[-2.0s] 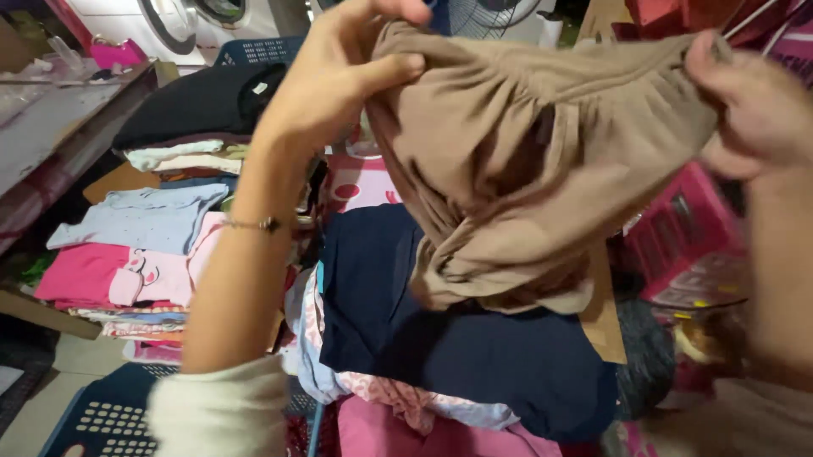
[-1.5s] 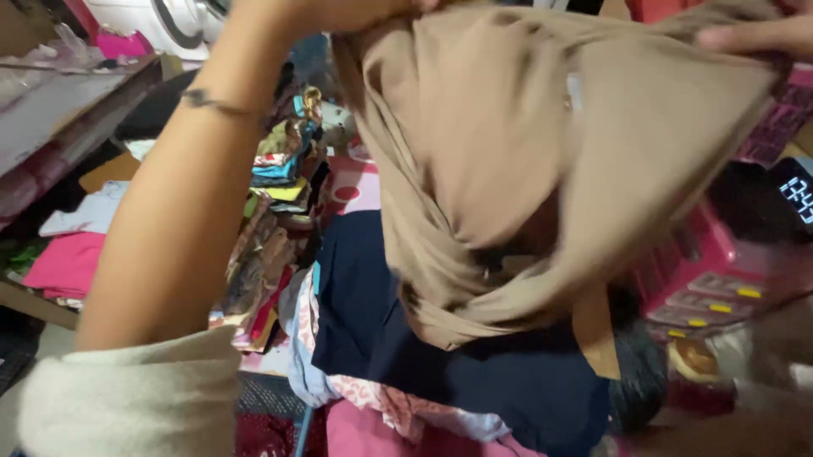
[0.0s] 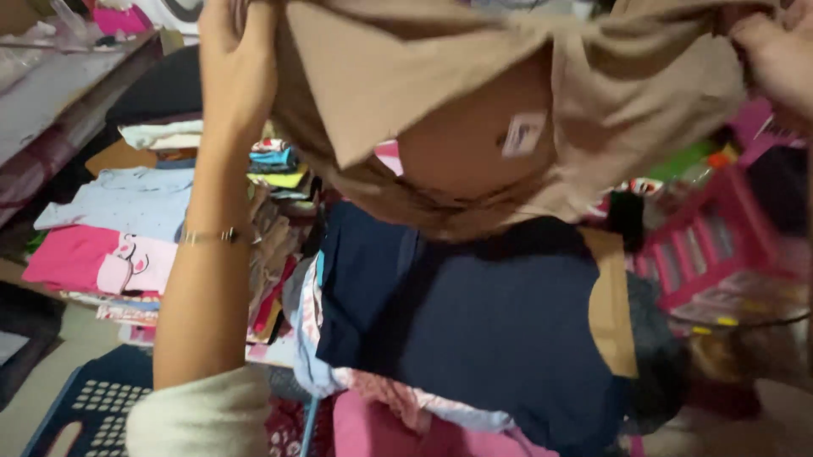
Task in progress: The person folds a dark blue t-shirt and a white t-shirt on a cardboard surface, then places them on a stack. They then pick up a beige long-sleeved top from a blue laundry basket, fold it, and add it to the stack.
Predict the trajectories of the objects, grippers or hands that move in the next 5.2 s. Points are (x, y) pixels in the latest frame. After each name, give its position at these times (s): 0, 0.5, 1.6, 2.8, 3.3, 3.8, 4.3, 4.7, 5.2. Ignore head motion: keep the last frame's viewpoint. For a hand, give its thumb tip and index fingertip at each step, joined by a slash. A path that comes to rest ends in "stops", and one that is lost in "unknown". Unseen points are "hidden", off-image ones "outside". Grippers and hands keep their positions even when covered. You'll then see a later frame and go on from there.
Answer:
beige long-sleeved top: (495, 108) (518, 265) (467, 256) (438, 264) (444, 266) (447, 261) (446, 264) (442, 262) (446, 273)
left hand: (271, 7)/outside (313, 147)/(307, 133) (277, 281)/(274, 287) (391, 289)/(396, 277) (393, 289)/(397, 275) (396, 285)/(401, 271) (398, 287)/(401, 274) (396, 285)/(400, 274) (325, 307)/(326, 285)
right hand: (732, 20)/(723, 2) (599, 130)/(626, 114) (621, 340)/(628, 338) (602, 168)/(598, 162) (657, 141)/(688, 115) (683, 149)/(704, 121) (682, 146)/(709, 105) (547, 225)/(549, 230) (529, 323)/(534, 319)

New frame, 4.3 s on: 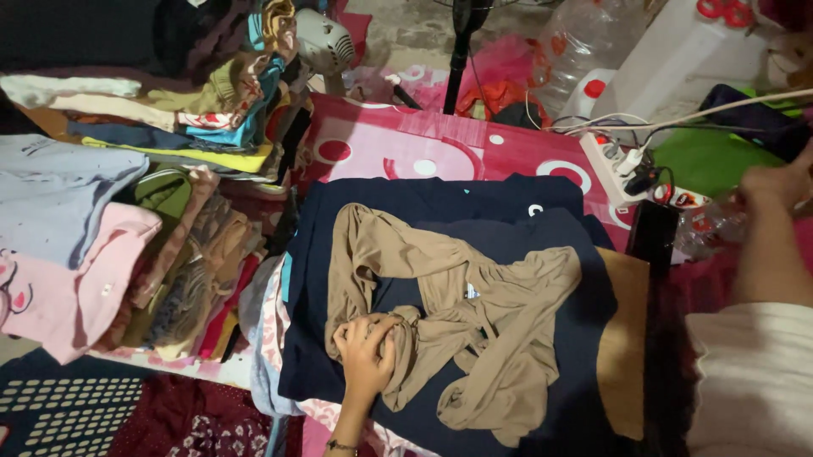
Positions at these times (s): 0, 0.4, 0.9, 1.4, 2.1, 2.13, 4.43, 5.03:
beige long-sleeved top: (455, 315) (451, 315) (453, 325) (453, 359) (481, 366) (481, 365) outside (505, 333)
left hand: (392, 336)/(398, 321) (390, 336)/(396, 324) (297, 367)/(299, 342) (362, 370)/(360, 350) (475, 421)/(474, 416) (471, 411)/(469, 404) (483, 311)/(435, 116) (628, 271)/(582, 172)
right hand: (763, 178)/outside (589, 283)/(588, 285) (539, 381)/(545, 376) (557, 359)/(563, 348) (564, 290)/(544, 275) (563, 293)/(540, 278) outside outside

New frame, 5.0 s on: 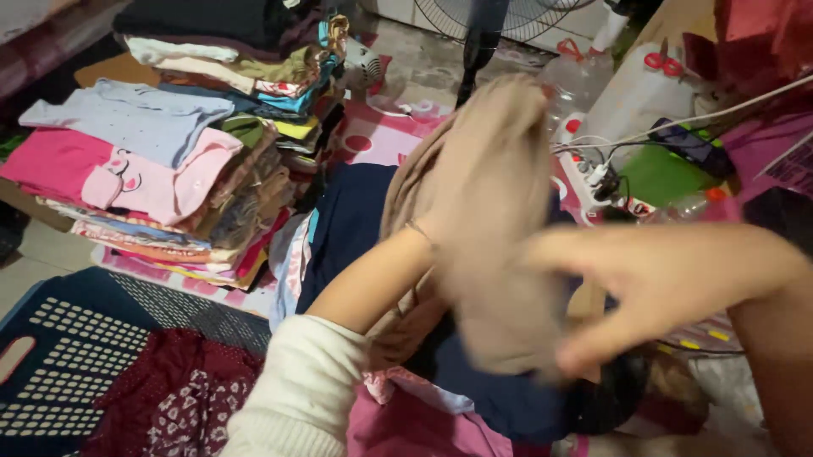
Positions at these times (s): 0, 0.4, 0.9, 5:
beige long-sleeved top: (483, 222) (514, 210) (574, 245) (525, 265)
left hand: (562, 164)/(533, 100) (504, 100)/(552, 99) (428, 181)/(432, 193) (396, 304)/(408, 304)
right hand: (571, 351)/(514, 276) (620, 145)/(597, 108) (680, 137)/(662, 114) outside

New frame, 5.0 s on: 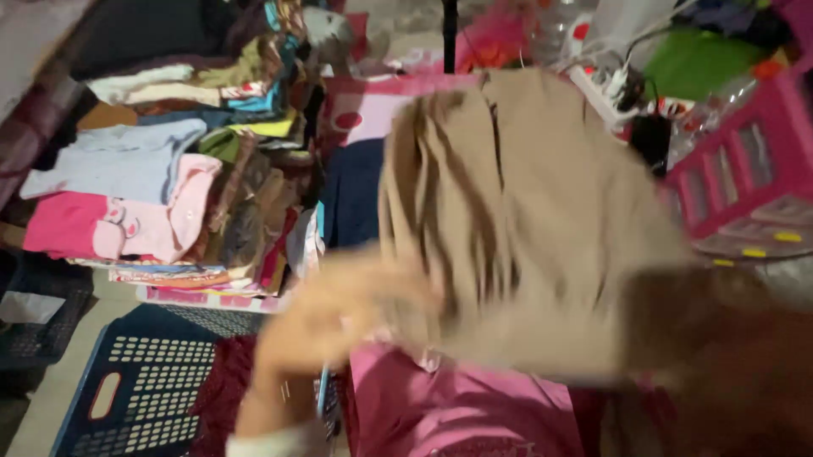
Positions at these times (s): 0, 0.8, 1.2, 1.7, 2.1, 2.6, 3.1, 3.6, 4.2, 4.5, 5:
beige long-sleeved top: (521, 222) (482, 216) (475, 209) (470, 218) (475, 213) (472, 208) (481, 271) (475, 250) (484, 239) (487, 268) (414, 260)
left hand: (383, 311)/(397, 306) (430, 175)/(413, 155) (464, 204)/(455, 176) (425, 266)/(417, 250) (429, 272)/(422, 250) (419, 249)/(419, 226) (414, 307)/(423, 290) (437, 219)/(419, 214) (447, 255)/(434, 247) (453, 277)/(445, 284) (372, 349)/(368, 293)
right hand: (770, 397)/(739, 383) (529, 168)/(544, 149) (484, 201)/(494, 172) (538, 245)/(556, 236) (513, 282)/(542, 238) (527, 257)/(535, 224) (543, 307)/(531, 288) (521, 210)/(519, 212) (521, 227)/(523, 222) (523, 264)/(524, 256) (477, 230)/(462, 205)

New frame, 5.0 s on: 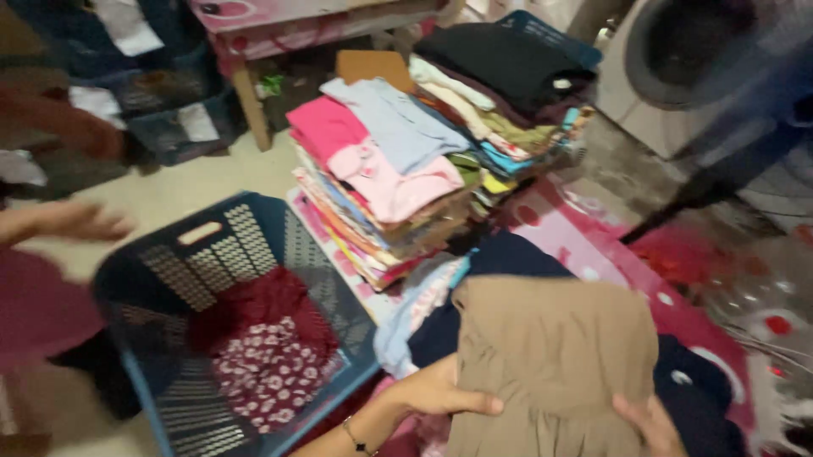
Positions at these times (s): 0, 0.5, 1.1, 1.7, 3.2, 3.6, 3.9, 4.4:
beige long-sleeved top: (554, 368) (382, 96) (367, 117) (351, 120) (357, 137) (350, 124) (353, 149) (364, 165)
left hand: (496, 410)/(516, 361) (348, 125)/(349, 96) (347, 134)/(349, 129) (339, 171)/(332, 174) (309, 80)/(306, 87) (314, 52)/(307, 56) (290, 71)/(288, 73) (280, 112)/(279, 123)
right hand: (616, 396)/(609, 360) (431, 79)/(421, 81) (407, 100)/(404, 106) (426, 114)/(424, 104) (366, 190)/(358, 167) (374, 181)/(360, 160) (365, 126)/(365, 116) (376, 93)/(384, 100)

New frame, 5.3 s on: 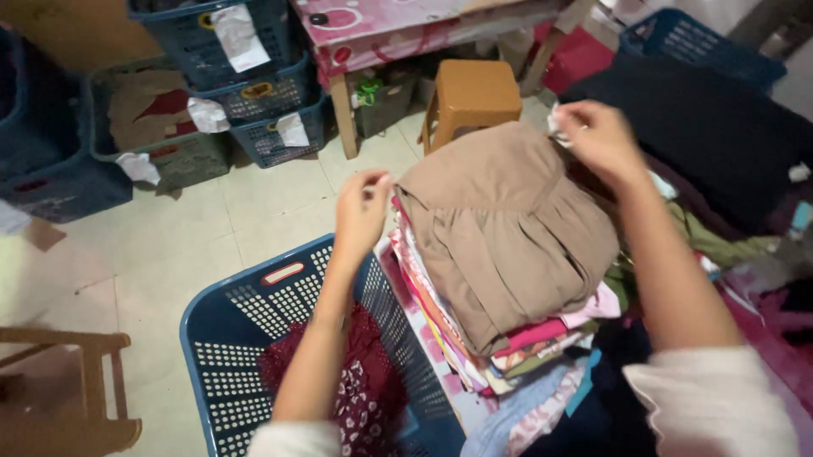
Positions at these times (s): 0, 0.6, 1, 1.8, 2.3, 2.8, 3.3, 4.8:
beige long-sleeved top: (506, 228) (518, 217) (498, 219) (503, 241) (509, 241) (506, 220) (512, 225) (570, 262)
left hand: (390, 183)/(389, 182) (531, 271)/(517, 262) (506, 248)/(502, 243) (473, 331)/(454, 332) (523, 361)/(521, 343) (566, 179)/(570, 172) (502, 124)/(481, 125) (642, 342)/(653, 313)
right hand: (562, 123)/(564, 123) (532, 330)/(536, 318) (515, 270)/(510, 277) (538, 311)/(539, 323) (547, 325)/(544, 335) (612, 234)/(613, 220) (623, 221)/(620, 218) (703, 433)/(690, 406)

